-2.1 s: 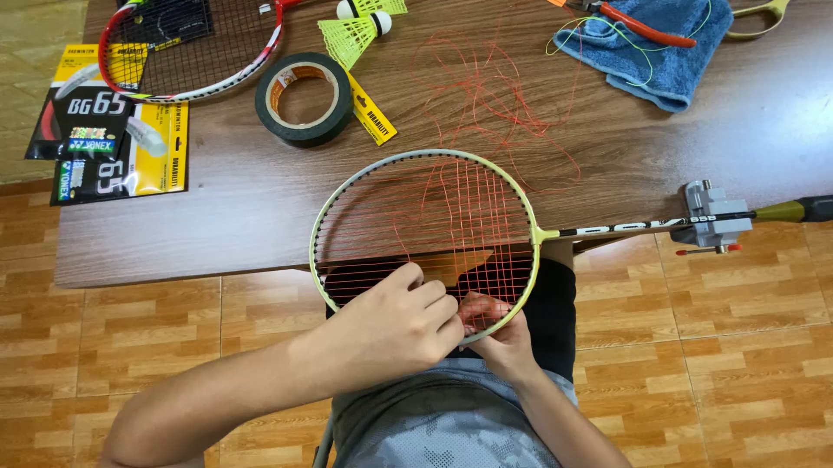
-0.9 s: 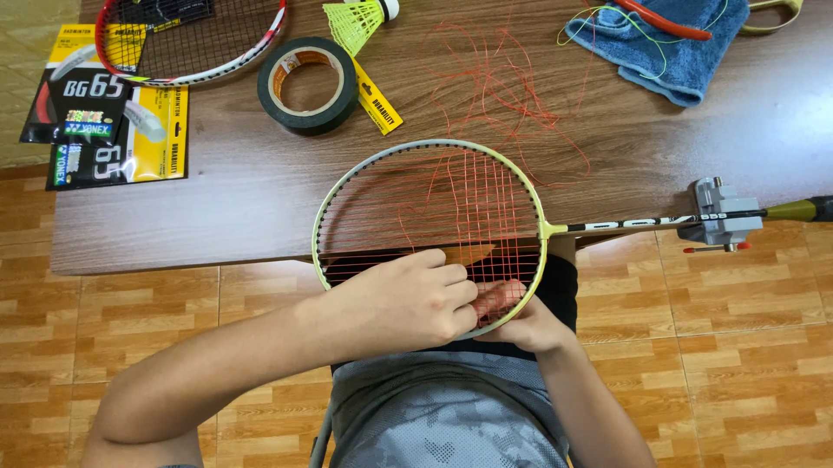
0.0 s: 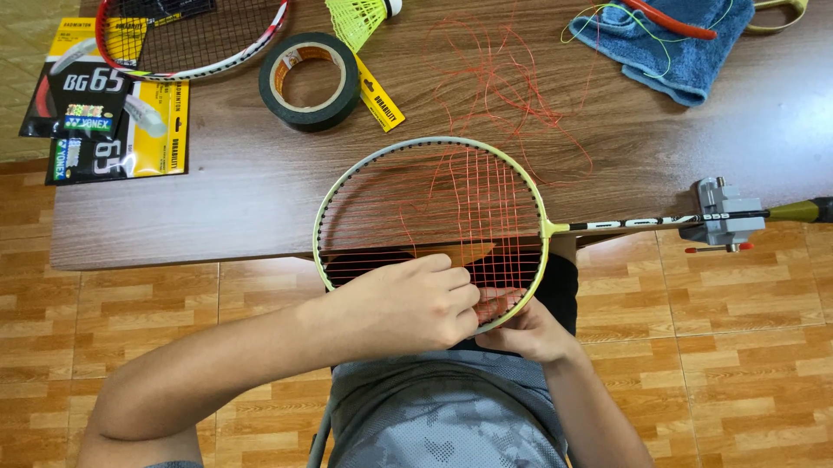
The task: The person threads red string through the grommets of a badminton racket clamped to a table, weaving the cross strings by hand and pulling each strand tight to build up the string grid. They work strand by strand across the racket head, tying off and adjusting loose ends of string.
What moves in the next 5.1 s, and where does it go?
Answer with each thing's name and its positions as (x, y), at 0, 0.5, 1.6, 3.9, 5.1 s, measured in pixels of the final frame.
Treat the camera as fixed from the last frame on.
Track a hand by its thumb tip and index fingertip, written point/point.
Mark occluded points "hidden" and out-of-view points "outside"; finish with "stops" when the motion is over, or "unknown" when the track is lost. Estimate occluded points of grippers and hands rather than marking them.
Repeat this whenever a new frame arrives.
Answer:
red racket string: (459, 234) (460, 235) (462, 236) (472, 258) (484, 269)
left hand: (453, 322)/(448, 315) (450, 325)/(441, 318) (464, 333)/(465, 319) (2, 368)/(19, 389) (341, 275)/(363, 285)
right hand: (484, 339)/(473, 320) (483, 341)/(477, 329) (474, 337)/(470, 329) (665, 393)/(647, 394) (557, 324)/(562, 307)

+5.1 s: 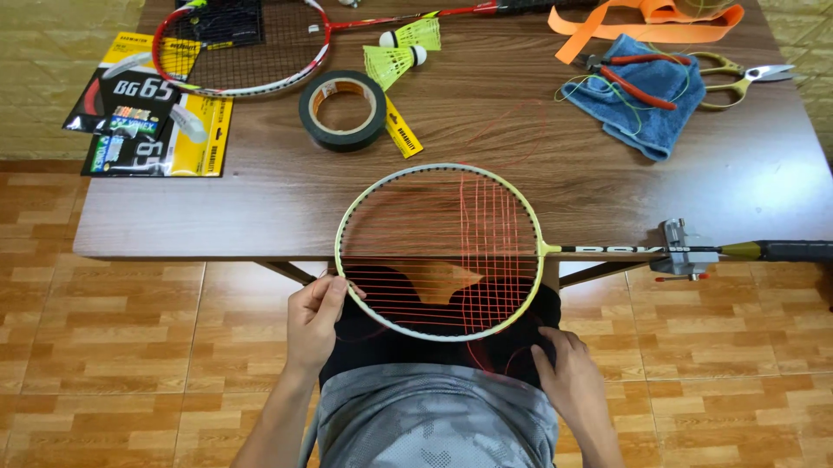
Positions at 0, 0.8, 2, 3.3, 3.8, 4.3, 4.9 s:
red racket string: (469, 292) (470, 290) (470, 264) (472, 263) (471, 265) (471, 282) (475, 301)
left hand: (341, 281)/(359, 294) (340, 280)/(355, 296) (391, 137)/(371, 140) (473, 192)/(488, 186) (474, 196)/(493, 182) (455, 245)/(455, 231) (460, 301)/(456, 287)
right hand: (533, 346)/(538, 332) (534, 370)/(526, 374) (468, 354)/(469, 346) (489, 369)/(489, 375) (488, 372)/(492, 379) stops

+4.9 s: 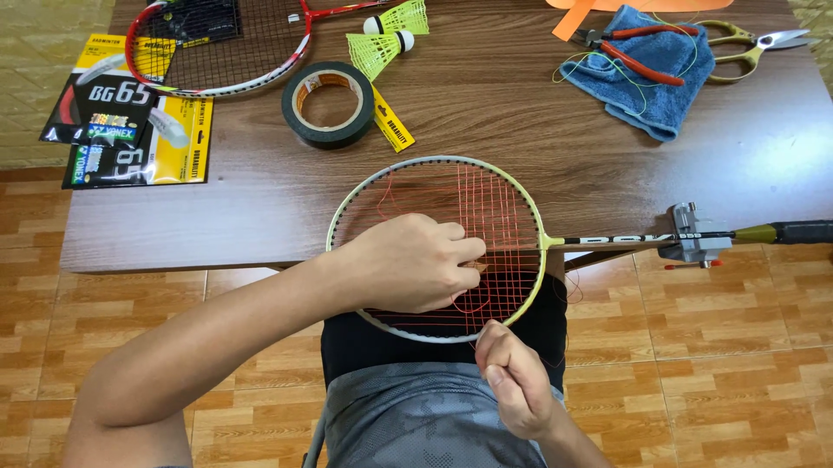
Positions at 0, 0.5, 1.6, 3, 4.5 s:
red racket string: (471, 296) (473, 292) (465, 300) (461, 320) (472, 297)
left hand: (456, 298)/(450, 283) (449, 298)/(441, 283) (220, 403)/(224, 384) (463, 381)/(463, 376) (442, 335)/(442, 326)
right hand: (491, 371)/(496, 377) (491, 370)/(498, 376) (479, 390)/(500, 386) (467, 349)/(460, 347) (462, 341)/(462, 338)

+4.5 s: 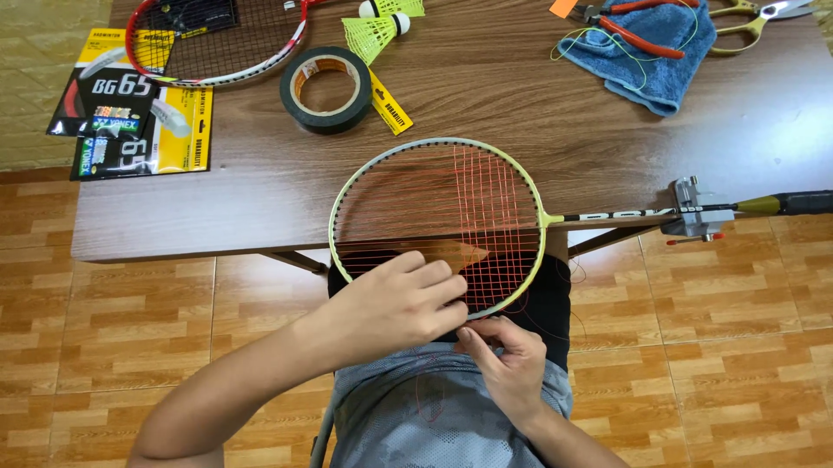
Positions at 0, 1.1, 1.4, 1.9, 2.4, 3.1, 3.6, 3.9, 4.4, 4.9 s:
left hand: (441, 323)/(441, 314) (446, 319)/(451, 305) (439, 328)/(450, 311) (418, 305)/(427, 290) (433, 308)/(433, 301) (441, 260)/(440, 247) (442, 299)/(438, 283) (434, 310)/(436, 293) (430, 309)/(426, 298) (421, 293)/(426, 279)
right hand: (463, 330)/(464, 327) (487, 341)/(499, 323) (475, 334)/(476, 321) (466, 321)/(469, 315) (459, 316)/(465, 311) (476, 285)/(468, 266) (457, 325)/(467, 302) (457, 326)/(463, 313) (467, 309)/(467, 291) (467, 298)/(470, 287)

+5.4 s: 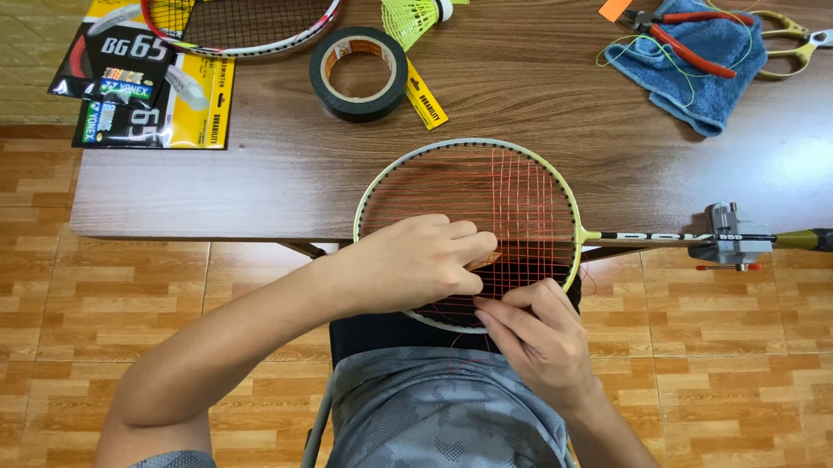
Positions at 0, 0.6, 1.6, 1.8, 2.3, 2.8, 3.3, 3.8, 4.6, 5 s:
red racket string: (492, 283) (493, 284) (489, 278) (491, 269) (492, 274) (488, 277) (490, 268) (492, 264) (498, 274) (495, 268)
left hand: (460, 295)/(455, 289) (468, 297)/(456, 291) (491, 243)/(490, 227) (496, 249)/(491, 235) (471, 274)/(473, 257) (440, 279)/(442, 268) (455, 277)/(452, 272) (462, 283)/(453, 276) (500, 251)/(501, 238) (454, 258)/(454, 246)
right hand: (481, 313)/(483, 299) (489, 315)/(491, 301) (501, 283)/(493, 262) (492, 279)/(498, 256) (505, 288)/(505, 283) (490, 304)/(499, 306) (488, 302)/(496, 304) (478, 298)/(492, 300) (528, 258)/(524, 253) (493, 289)/(495, 285)

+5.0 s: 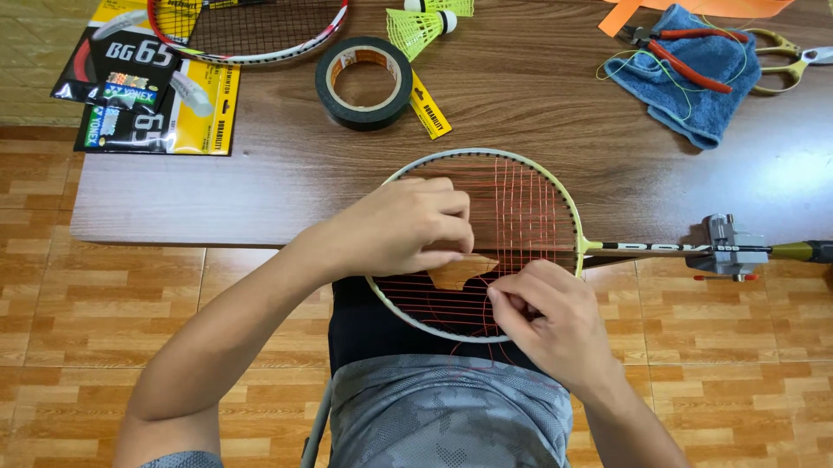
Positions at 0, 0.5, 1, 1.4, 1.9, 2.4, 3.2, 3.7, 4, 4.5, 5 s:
red racket string: (497, 273) (493, 268) (497, 269) (498, 269) (502, 269) (507, 263) (501, 273) (499, 269) (507, 264) (517, 246) (506, 262)
left hand: (457, 263)/(457, 251) (462, 280)/(462, 270) (471, 280)/(464, 270) (474, 280)/(464, 269) (478, 262)/(479, 253) (507, 244)/(504, 225) (457, 261)/(458, 254) (479, 266)/(472, 263) (483, 253)/(481, 245) (515, 189)/(520, 182) (479, 232)/(488, 217)
right hand: (495, 294)/(497, 290) (488, 294)/(491, 292) (486, 292)/(492, 292) (490, 292)/(494, 289) (513, 271)/(524, 242) (528, 242)/(529, 238) (502, 288)/(509, 286) (493, 286)/(501, 280) (523, 264)/(532, 238) (542, 206)/(534, 202) (516, 259)/(522, 254)

